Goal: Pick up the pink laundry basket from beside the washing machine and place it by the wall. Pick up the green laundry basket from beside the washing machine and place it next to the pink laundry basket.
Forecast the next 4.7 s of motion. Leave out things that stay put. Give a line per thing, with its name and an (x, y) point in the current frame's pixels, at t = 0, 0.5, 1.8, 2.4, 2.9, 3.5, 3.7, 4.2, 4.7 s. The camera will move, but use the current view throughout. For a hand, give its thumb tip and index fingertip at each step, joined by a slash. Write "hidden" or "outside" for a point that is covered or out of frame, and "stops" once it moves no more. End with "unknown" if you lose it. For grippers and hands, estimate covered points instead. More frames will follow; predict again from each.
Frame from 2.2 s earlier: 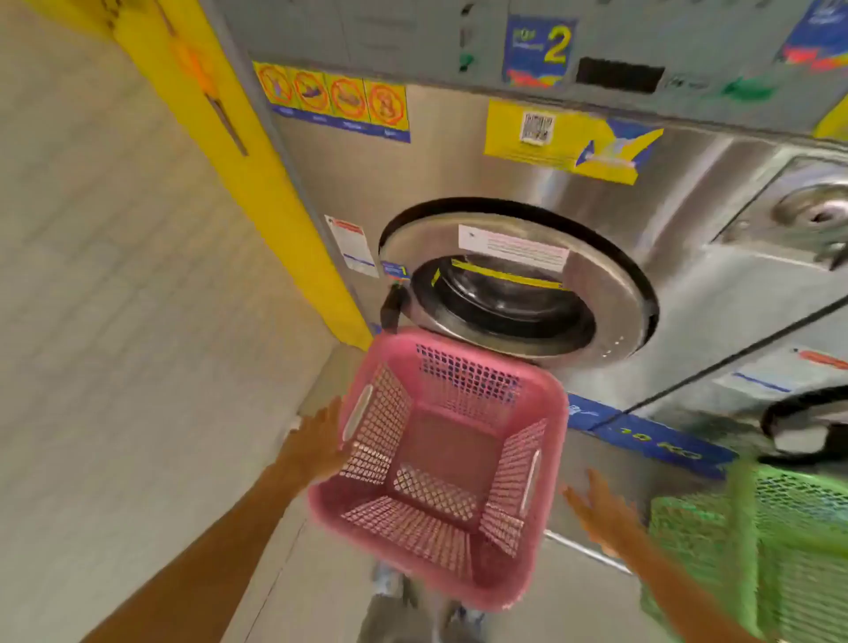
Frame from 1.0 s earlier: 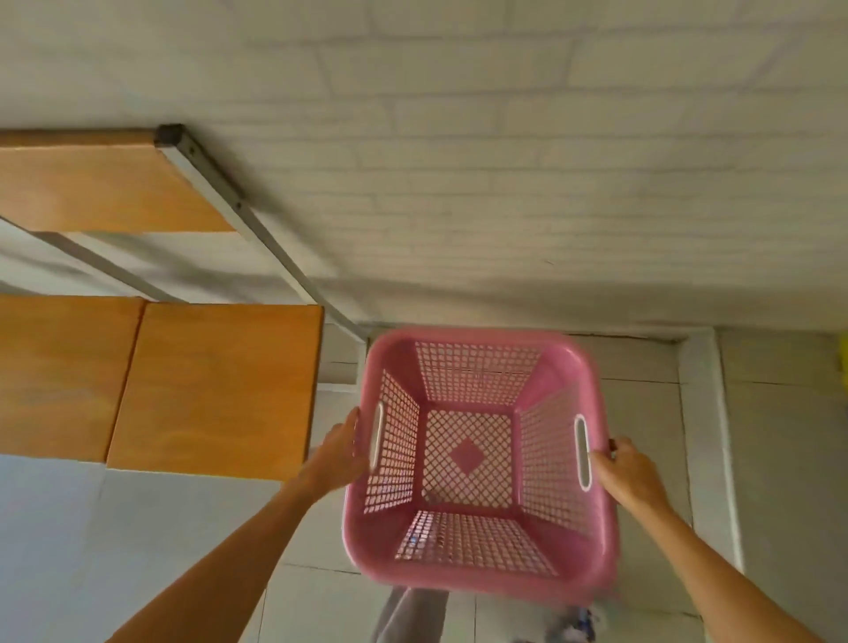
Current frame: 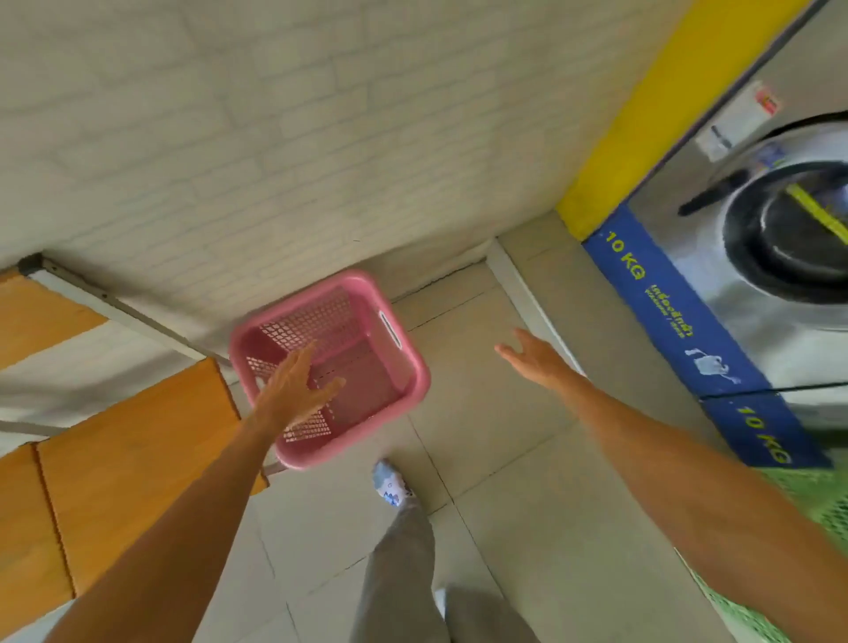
green laundry basket: (802, 530) (802, 530) (817, 580) (785, 575) (759, 549) (591, 394) (570, 362) (522, 315) (492, 296)
left hand: (345, 381)/(315, 341) (825, 521)/(797, 425) outside outside (847, 540)/(793, 477) (576, 450)/(550, 415) (539, 402)/(518, 374) (476, 333)/(455, 309) (444, 311)/(430, 295)
right hand: (496, 347)/(516, 331) outside outside outside outside (791, 364)/(792, 371) (735, 310)/(736, 316) (610, 249)/(612, 253) (559, 256)/(556, 257)

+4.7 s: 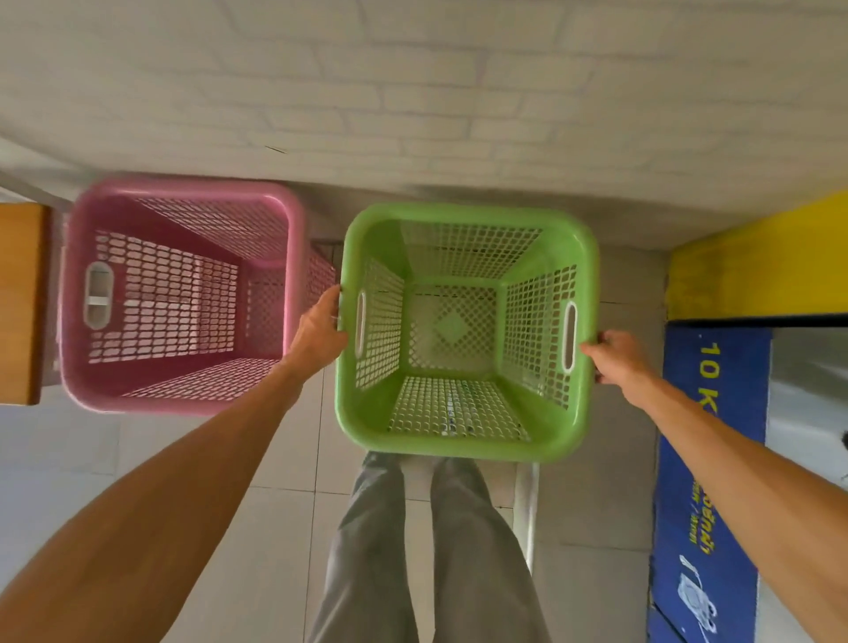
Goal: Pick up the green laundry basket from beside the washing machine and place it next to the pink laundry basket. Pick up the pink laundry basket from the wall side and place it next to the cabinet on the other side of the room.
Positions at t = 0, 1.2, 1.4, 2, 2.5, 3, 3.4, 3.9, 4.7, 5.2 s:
pink laundry basket: (192, 294) (211, 302) (221, 302) (142, 392) outside outside outside outside outside outside
green laundry basket: (464, 331) (476, 307) stops
left hand: (347, 331)/(347, 294) (58, 323)/(50, 299) (74, 311)/(58, 291) outside outside unknown
right hand: (580, 351)/(577, 349) (258, 324)/(288, 303) (263, 329)/(290, 302) (181, 388)/(210, 335) unknown

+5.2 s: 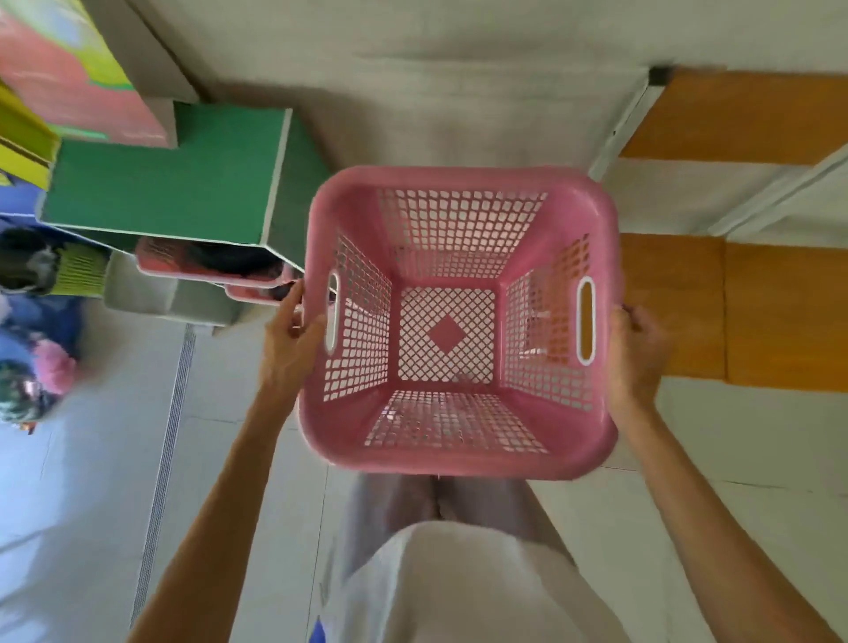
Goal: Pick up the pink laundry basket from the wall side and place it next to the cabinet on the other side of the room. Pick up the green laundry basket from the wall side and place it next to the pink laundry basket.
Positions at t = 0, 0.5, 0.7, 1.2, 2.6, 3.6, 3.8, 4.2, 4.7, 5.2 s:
pink laundry basket: (457, 325) (450, 284) (448, 274) (442, 268) (516, 292) stops
left hand: (320, 318)/(313, 274) (374, 269)/(379, 264) (375, 266)/(378, 253) (388, 265)/(379, 253) outside outside outside outside outside outside
right hand: (615, 309)/(598, 315) (530, 281)/(522, 288) (514, 282)/(517, 280) (494, 262)/(505, 257) outside outside outside outside outside outside

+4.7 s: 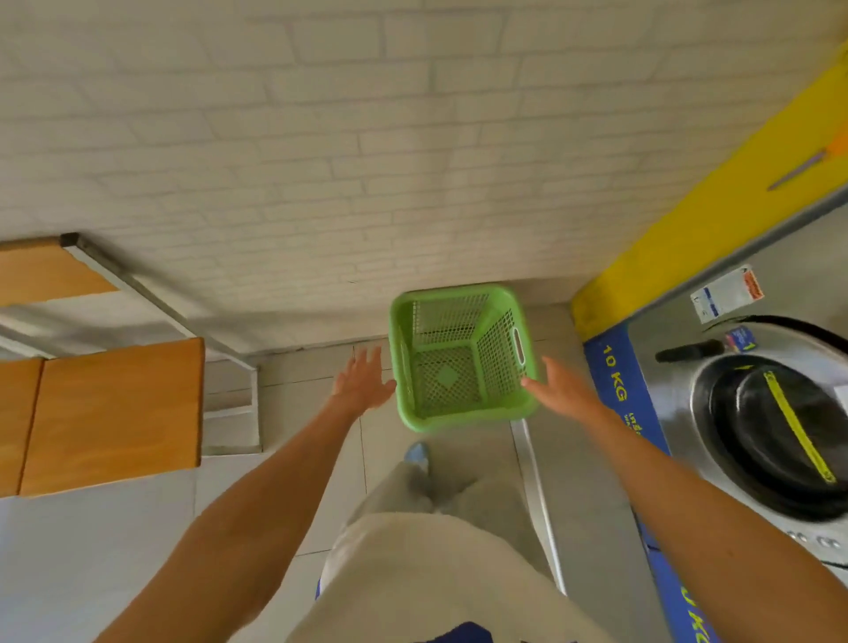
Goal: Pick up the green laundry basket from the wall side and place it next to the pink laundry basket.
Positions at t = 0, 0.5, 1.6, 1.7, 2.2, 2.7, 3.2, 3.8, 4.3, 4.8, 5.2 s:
green laundry basket: (461, 358) (461, 358) (301, 462) (253, 522) outside outside outside outside outside outside outside
left hand: (395, 382)/(376, 345) (426, 370)/(406, 350) (193, 634)/outside outside outside outside outside outside outside outside outside
right hand: (521, 378)/(546, 357) (525, 342)/(541, 324) (340, 347)/(323, 311) (260, 398)/(233, 356) outside outside outside outside outside outside outside

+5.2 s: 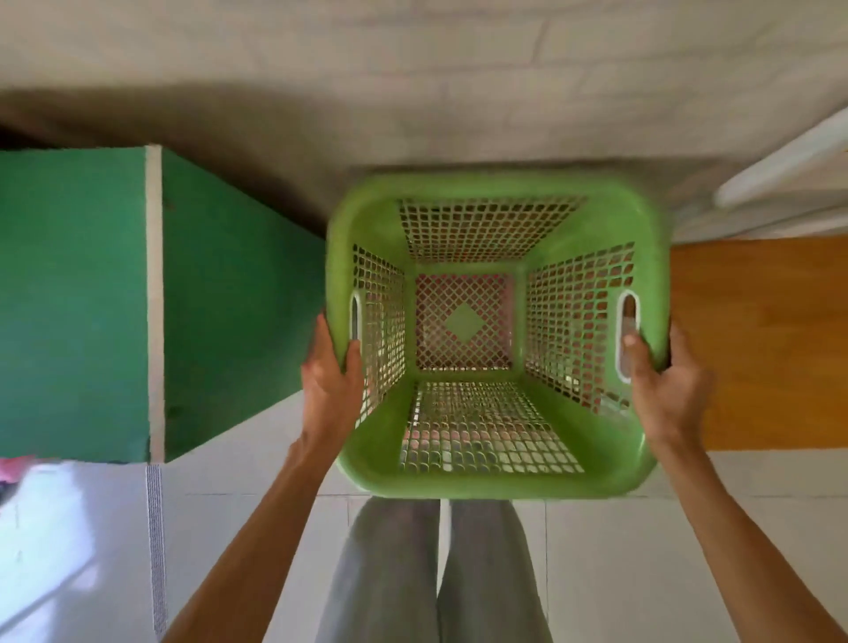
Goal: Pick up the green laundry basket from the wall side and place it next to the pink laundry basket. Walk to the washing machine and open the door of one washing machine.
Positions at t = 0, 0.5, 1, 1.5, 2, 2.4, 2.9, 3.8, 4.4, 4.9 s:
green laundry basket: (490, 334) (478, 329) (477, 309) (477, 309) (477, 309) (477, 309) hidden hidden hidden hidden
left hand: (350, 339)/(332, 314) (379, 338)/(348, 311) (415, 347)/(383, 287) outside unknown
right hand: (633, 341)/(647, 325) (574, 328)/(600, 317) (618, 326)/(614, 322) outside unknown

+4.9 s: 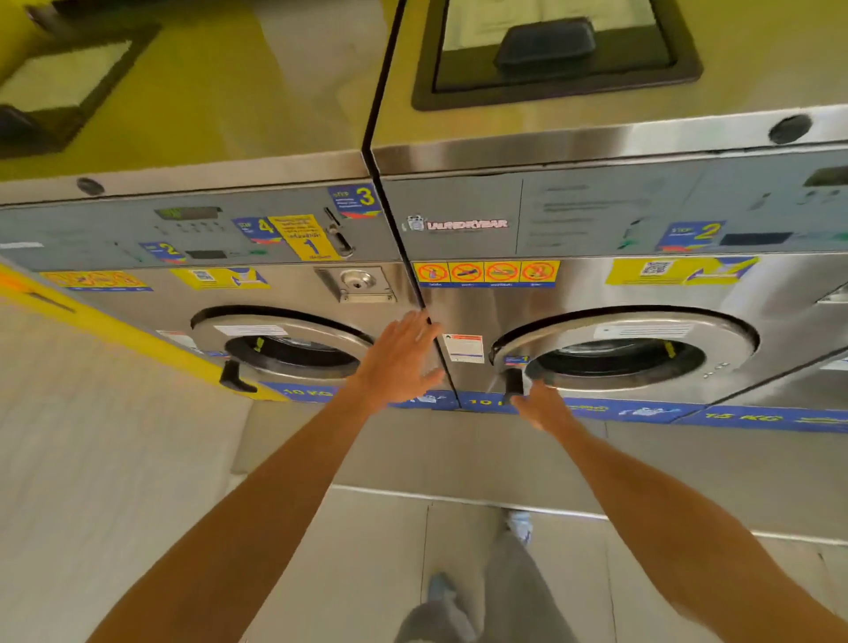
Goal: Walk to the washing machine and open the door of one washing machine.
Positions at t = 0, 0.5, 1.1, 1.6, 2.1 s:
round washing machine door: (620, 355) (621, 357) (628, 385) (673, 443) (715, 462)
left hand: (443, 368)/(436, 319) (444, 372)/(437, 321) (437, 381)/(453, 322) (458, 393)/(460, 329) (477, 425)/(468, 352)
right hand: (515, 398)/(532, 395) (505, 388)/(515, 386) (539, 460)/(541, 448) (643, 571)/(655, 548) (737, 621)/(744, 594)

